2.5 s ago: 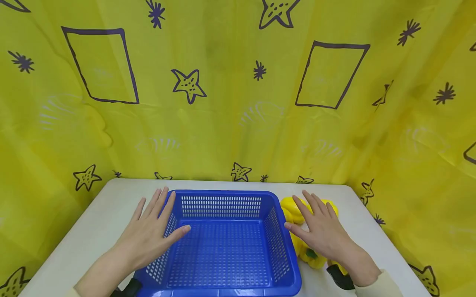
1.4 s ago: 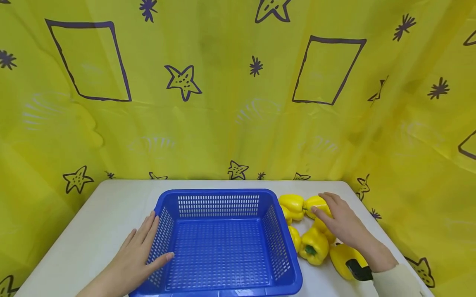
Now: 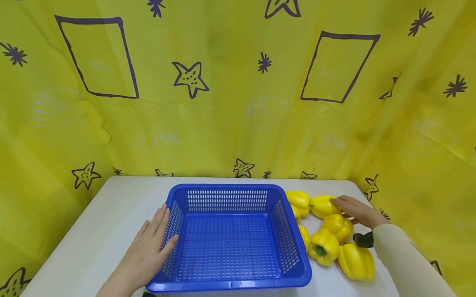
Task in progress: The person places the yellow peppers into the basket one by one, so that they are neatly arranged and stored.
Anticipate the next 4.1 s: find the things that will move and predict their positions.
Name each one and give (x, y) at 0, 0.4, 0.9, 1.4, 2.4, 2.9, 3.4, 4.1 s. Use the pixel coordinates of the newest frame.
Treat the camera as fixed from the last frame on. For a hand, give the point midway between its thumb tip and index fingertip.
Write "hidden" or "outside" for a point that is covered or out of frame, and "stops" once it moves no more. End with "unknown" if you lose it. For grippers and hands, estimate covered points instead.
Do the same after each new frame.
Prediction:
yellow bell pepper: (324, 206) (321, 205) (327, 203) (328, 204) (329, 199) (323, 191) (303, 186) (281, 189)
right hand: (336, 203) (335, 200) (336, 196) (332, 198) (331, 196) (324, 187) (306, 183) (282, 186)

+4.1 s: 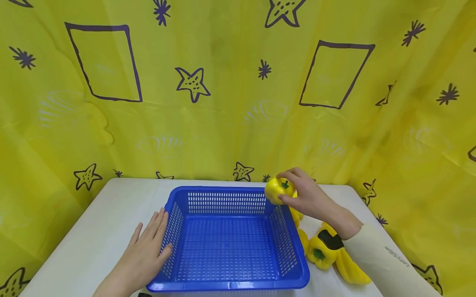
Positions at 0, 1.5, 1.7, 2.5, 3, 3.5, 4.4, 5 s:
yellow bell pepper: (280, 191) (219, 212) (213, 215) (193, 220) (188, 222) stops
right hand: (281, 188) (222, 210) (215, 214) (192, 219) (187, 221) (186, 221) (201, 209) (239, 202)

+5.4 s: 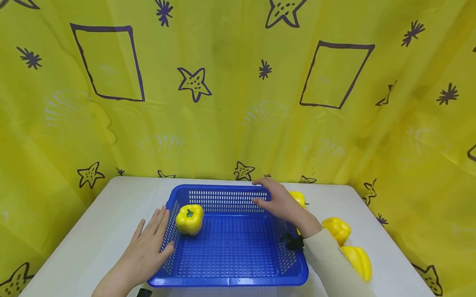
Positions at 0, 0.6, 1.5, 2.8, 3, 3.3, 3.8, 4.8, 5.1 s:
right hand: (256, 193) (274, 188) (299, 197) (299, 201) (299, 200) (300, 199) (305, 196) (306, 190) (304, 186)

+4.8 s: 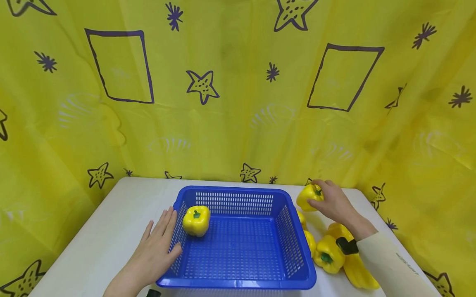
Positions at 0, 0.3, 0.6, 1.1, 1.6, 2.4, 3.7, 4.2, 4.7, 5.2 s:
yellow bell pepper: (309, 197) (308, 194) (306, 191) (297, 189) (275, 194) (243, 213) (197, 244) (189, 247) (188, 251) (189, 251)
right hand: (313, 192) (311, 189) (308, 185) (298, 183) (275, 192) (242, 211) (197, 242) (189, 247) (186, 251) (187, 251)

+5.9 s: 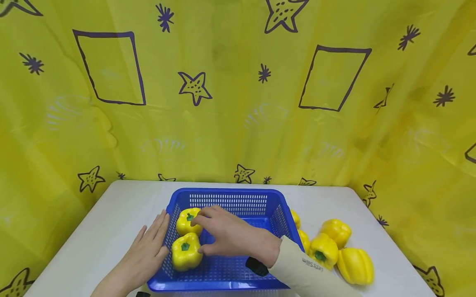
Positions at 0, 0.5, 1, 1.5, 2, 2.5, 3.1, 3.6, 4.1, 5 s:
right hand: (199, 239) (219, 227) (241, 216) (264, 211) (291, 204) (297, 212) (291, 217) (292, 217) (295, 217) (294, 212)

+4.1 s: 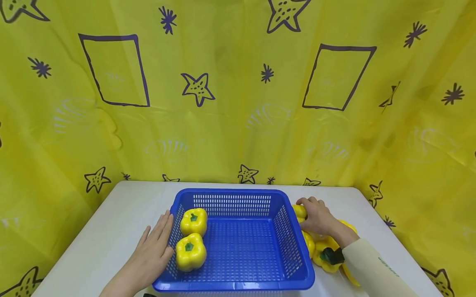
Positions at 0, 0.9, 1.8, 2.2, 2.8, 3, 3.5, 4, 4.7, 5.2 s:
yellow bell pepper: (299, 213) (300, 212) (302, 214) (305, 211) (306, 207) (304, 205) (297, 202) (282, 205) (267, 214) (254, 218)
right hand: (299, 217) (298, 213) (301, 214) (304, 211) (304, 204) (303, 203) (295, 201) (280, 207) (265, 215) (253, 217)

